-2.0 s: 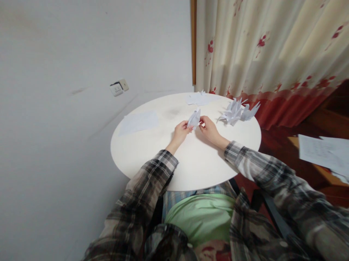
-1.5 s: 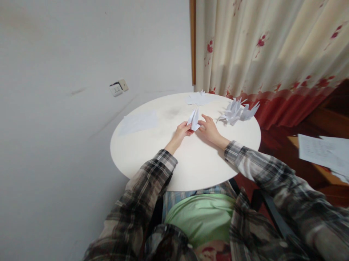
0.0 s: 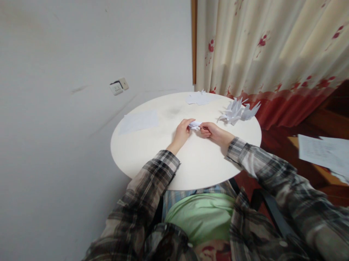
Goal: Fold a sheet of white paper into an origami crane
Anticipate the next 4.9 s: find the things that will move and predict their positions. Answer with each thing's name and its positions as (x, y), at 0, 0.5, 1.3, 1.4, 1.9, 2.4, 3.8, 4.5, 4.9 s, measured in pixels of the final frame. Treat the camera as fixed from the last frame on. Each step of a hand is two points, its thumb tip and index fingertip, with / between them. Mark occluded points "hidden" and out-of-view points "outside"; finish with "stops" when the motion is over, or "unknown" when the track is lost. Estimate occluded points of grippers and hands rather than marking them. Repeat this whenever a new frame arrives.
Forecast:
left hand: (187, 130)/(196, 121) (188, 130)/(196, 122) (187, 129)/(191, 125) (188, 129)/(192, 126) (189, 129)/(193, 126) (191, 129)/(192, 127) (194, 128)/(193, 129) (186, 119)/(189, 118) (185, 119)/(187, 117)
right hand: (200, 127)/(204, 128) (200, 128)/(204, 129) (197, 126)/(198, 124) (197, 126)/(197, 125) (197, 124)/(198, 126) (199, 124)/(199, 126) (195, 129)/(199, 126) stops

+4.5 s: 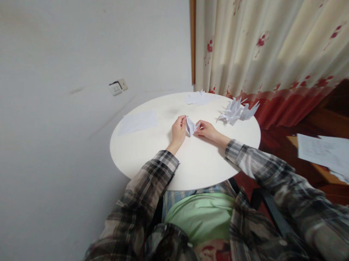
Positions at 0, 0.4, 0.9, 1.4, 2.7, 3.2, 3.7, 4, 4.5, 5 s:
partly folded white paper crane: (190, 127) (191, 125) (191, 124) (192, 121) (194, 117) (194, 117) (196, 119) stops
left hand: (185, 119)/(188, 118) (184, 119)/(186, 117) (184, 119)/(187, 117) (188, 122)/(186, 115) (194, 127)/(192, 127) (191, 124)/(192, 120) stops
right hand: (195, 133)/(197, 129) (195, 131)/(198, 127) (195, 131)/(198, 127) (196, 128)/(198, 125) stops

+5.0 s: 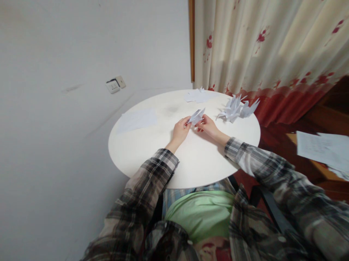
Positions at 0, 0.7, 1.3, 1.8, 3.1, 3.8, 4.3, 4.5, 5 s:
right hand: (197, 124)/(197, 120) (196, 126)/(195, 122) (196, 126)/(195, 122) (196, 126)/(195, 121) (197, 126)/(195, 122) (195, 126)/(194, 124) (194, 127)/(195, 127) stops

